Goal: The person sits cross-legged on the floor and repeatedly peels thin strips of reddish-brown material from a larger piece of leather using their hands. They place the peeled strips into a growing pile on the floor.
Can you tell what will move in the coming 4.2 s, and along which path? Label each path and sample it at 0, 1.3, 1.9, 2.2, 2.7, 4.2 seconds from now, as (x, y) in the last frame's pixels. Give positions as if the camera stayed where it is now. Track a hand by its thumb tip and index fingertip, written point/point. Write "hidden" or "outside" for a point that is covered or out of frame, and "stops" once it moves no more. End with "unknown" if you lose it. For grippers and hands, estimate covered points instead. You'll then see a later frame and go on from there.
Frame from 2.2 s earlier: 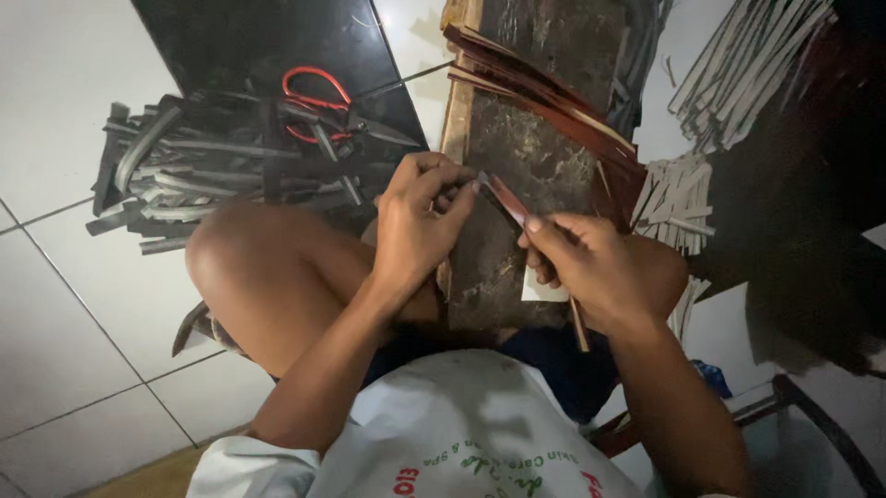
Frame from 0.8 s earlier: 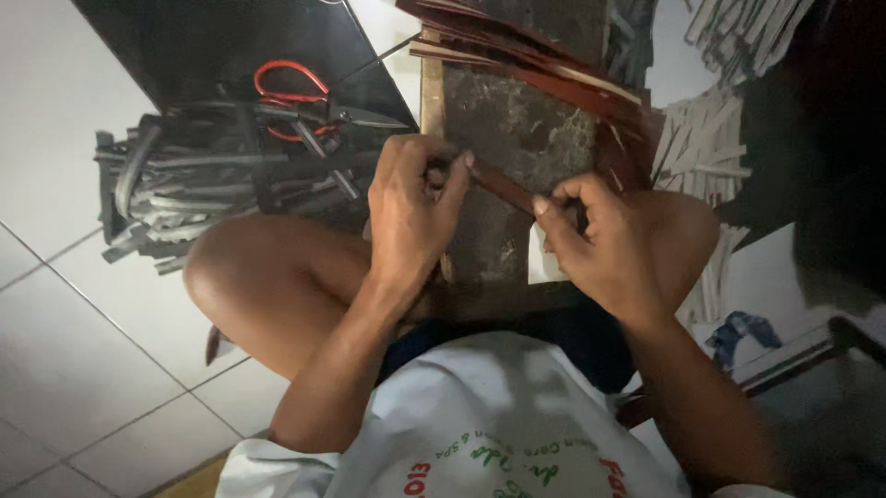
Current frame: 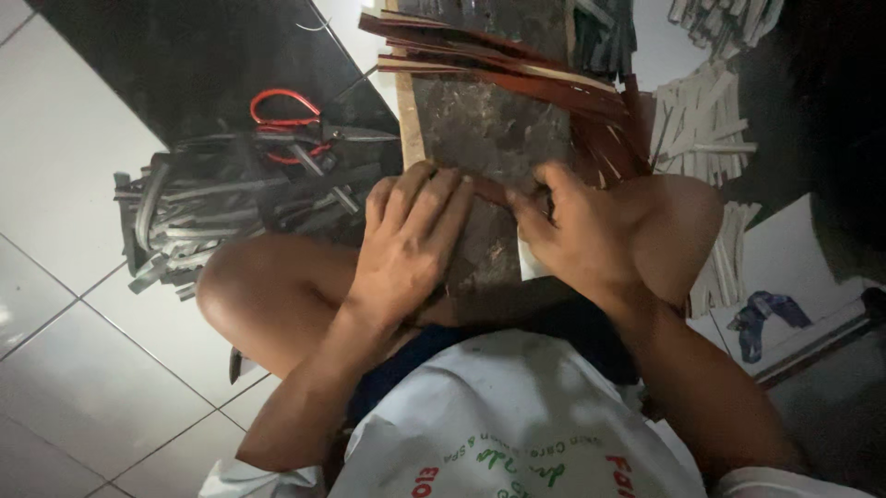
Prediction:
left hand: (451, 224)/(467, 179) (491, 238)/(510, 193) (469, 230)/(488, 188) (476, 234)/(502, 192) (518, 261)/(537, 215) (524, 262)/(555, 223)
right hand: (511, 198)/(527, 187) (524, 208)/(540, 201) (554, 222)/(562, 217) (555, 224)/(564, 221) (564, 232)/(576, 226) (576, 237)/(587, 234)

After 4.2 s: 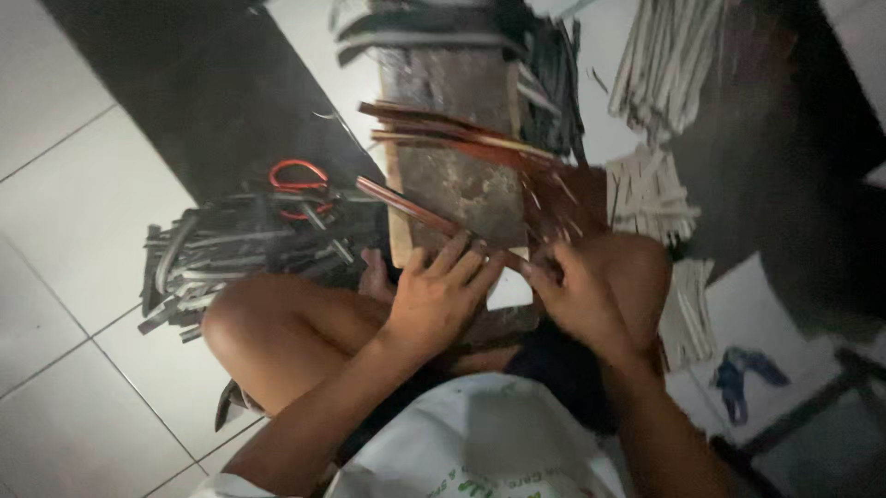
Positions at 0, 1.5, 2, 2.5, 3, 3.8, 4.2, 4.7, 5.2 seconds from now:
reddish-brown leather strip: (451, 230) (544, 322) (515, 265) (805, 85) hidden hidden hidden hidden hidden
reddish-brown leather strip: hidden hidden hidden hidden hidden hidden (470, 116) (491, 209) (459, 215)
black leather strip: hidden hidden hidden hidden (538, 61) (457, 193) (462, 218) (451, 218) (440, 221)
left hand: (477, 284)/(498, 250) (552, 292)/(541, 286) (507, 222)/(498, 227) (481, 228)/(482, 217) (399, 171)/(390, 147) (393, 192)/(382, 176) (408, 214)/(388, 191) (399, 217)/(397, 199) (395, 215)/(399, 199)
right hand: (524, 267)/(535, 267) (541, 319)/(529, 299) (547, 341)/(544, 330) (786, 139)/(773, 140) (562, 100)/(567, 82) (488, 217)/(473, 193) (425, 102)/(426, 78) (473, 205)/(470, 192) (449, 208)/(452, 209)

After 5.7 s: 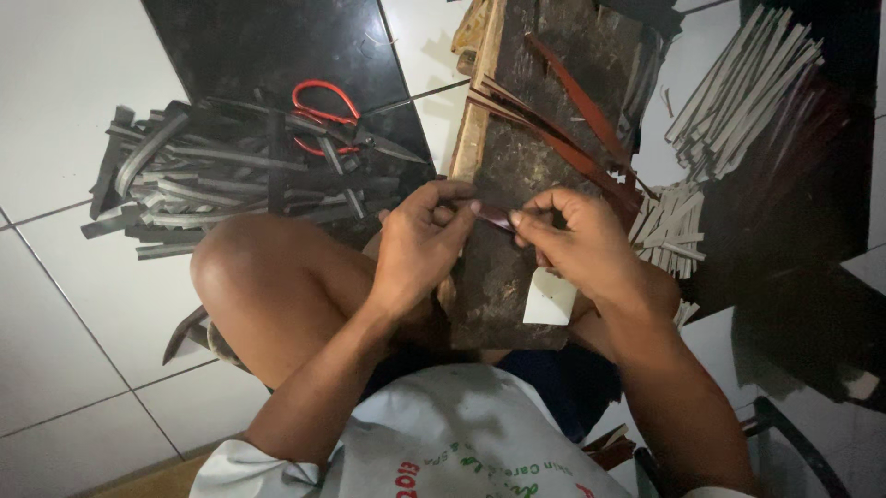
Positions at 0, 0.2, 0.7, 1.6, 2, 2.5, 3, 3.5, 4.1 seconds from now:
reddish-brown leather strip: (529, 230) (528, 232) (536, 237) (521, 234) (533, 247) (538, 249) (537, 250) (525, 245) (528, 247)
left hand: (474, 207)/(469, 190) (473, 203)/(470, 192) (470, 206)/(470, 196) (479, 261)/(499, 223) (477, 266)/(499, 224) (482, 267)/(517, 234) (497, 278)/(518, 239) (487, 273)/(514, 236) (501, 275)/(525, 242)
right hand: (517, 218)/(518, 222) (515, 221)/(522, 225) (529, 235)/(551, 227) (504, 228)/(526, 214) (551, 254)/(564, 252) (547, 259)/(558, 260) (544, 254)/(572, 264) (544, 254)/(557, 254) (560, 265)/(576, 262)

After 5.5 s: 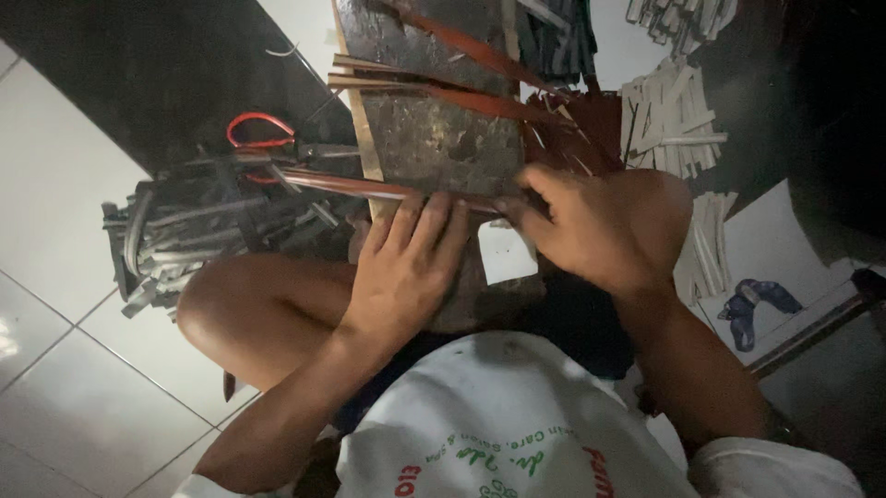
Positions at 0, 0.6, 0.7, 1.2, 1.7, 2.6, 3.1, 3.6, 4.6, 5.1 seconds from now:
reddish-brown leather strip: (429, 198) (400, 196) (396, 196) (385, 196) (430, 209) (509, 247) (875, 11) hidden hidden hidden
black leather strip: hidden hidden hidden hidden hidden hidden hidden hidden outside (458, 204)
left hand: (448, 250)/(463, 204) (447, 251)/(458, 202) (447, 250)/(458, 204) (443, 257)/(456, 207) (463, 290)/(453, 263) (429, 172)/(439, 179) (457, 205)/(467, 172) (383, 233)/(392, 214) (354, 217)/(358, 200) (371, 192)/(366, 178)
right hand: (503, 204)/(517, 192) (512, 213)/(517, 191) (512, 213)/(515, 193) (498, 245)/(494, 216) (489, 240)/(498, 218) (578, 331)/(575, 322) (800, 181)/(806, 171) (690, 50)/(698, 33) outside (482, 225)/(477, 202)

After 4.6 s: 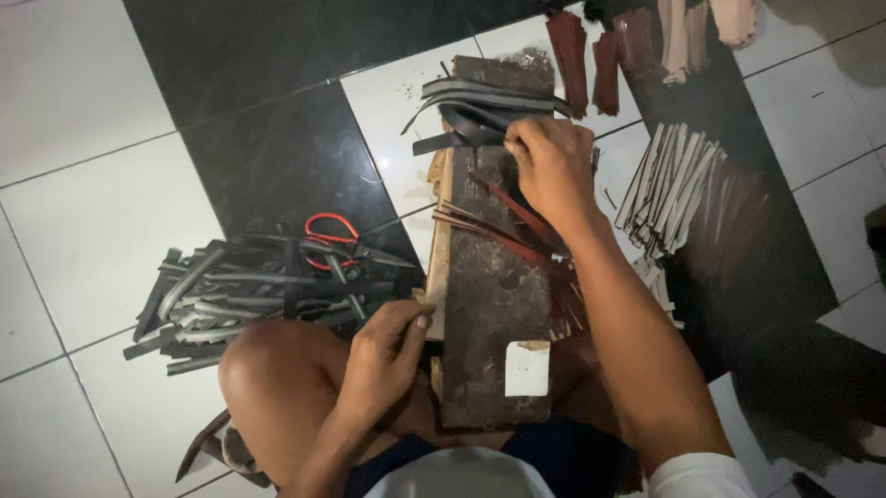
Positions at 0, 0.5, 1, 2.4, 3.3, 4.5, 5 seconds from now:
reddish-brown leather strip: (523, 214) (523, 214) (563, 234) (497, 342) (486, 340) (491, 349) (483, 346)
black leather strip: (487, 125) (493, 331) (511, 348) hidden hidden hidden hidden
left hand: (421, 320)/(427, 308) (425, 305)/(419, 293) (445, 320)/(439, 303) (448, 318)/(442, 309) (456, 367)/(469, 331) (459, 371)/(473, 334) (458, 374)/(471, 340)
right hand: (509, 147)/(512, 139) (511, 351)/(512, 333) (555, 218)/(552, 207) (492, 340)/(502, 338) (490, 339)/(509, 340) (509, 360)/(522, 352) (503, 357)/(513, 346)

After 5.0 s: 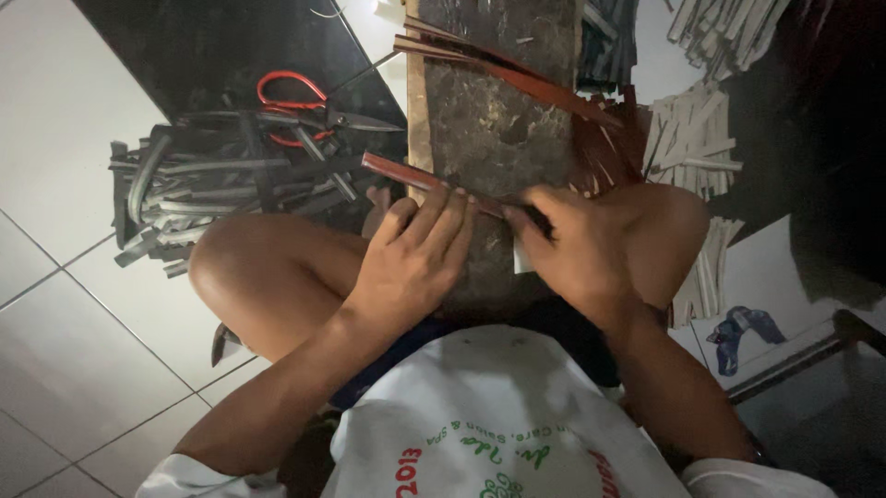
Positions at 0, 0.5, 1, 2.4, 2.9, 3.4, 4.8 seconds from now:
reddish-brown leather strip: (486, 205) (494, 211) (483, 207) (484, 212) (490, 210) (477, 211) (781, 143)
left hand: (453, 240)/(465, 198) (475, 237)/(480, 201) (492, 256)/(513, 211) (521, 271)/(546, 230) (527, 275)/(553, 231) (503, 250)/(532, 214) (519, 211)/(518, 174)
right hand: (509, 215)/(521, 201) (537, 226)/(538, 220) (532, 225)/(538, 214) (588, 228)/(580, 219) (579, 252)/(601, 220) (554, 322)/(586, 283) outside

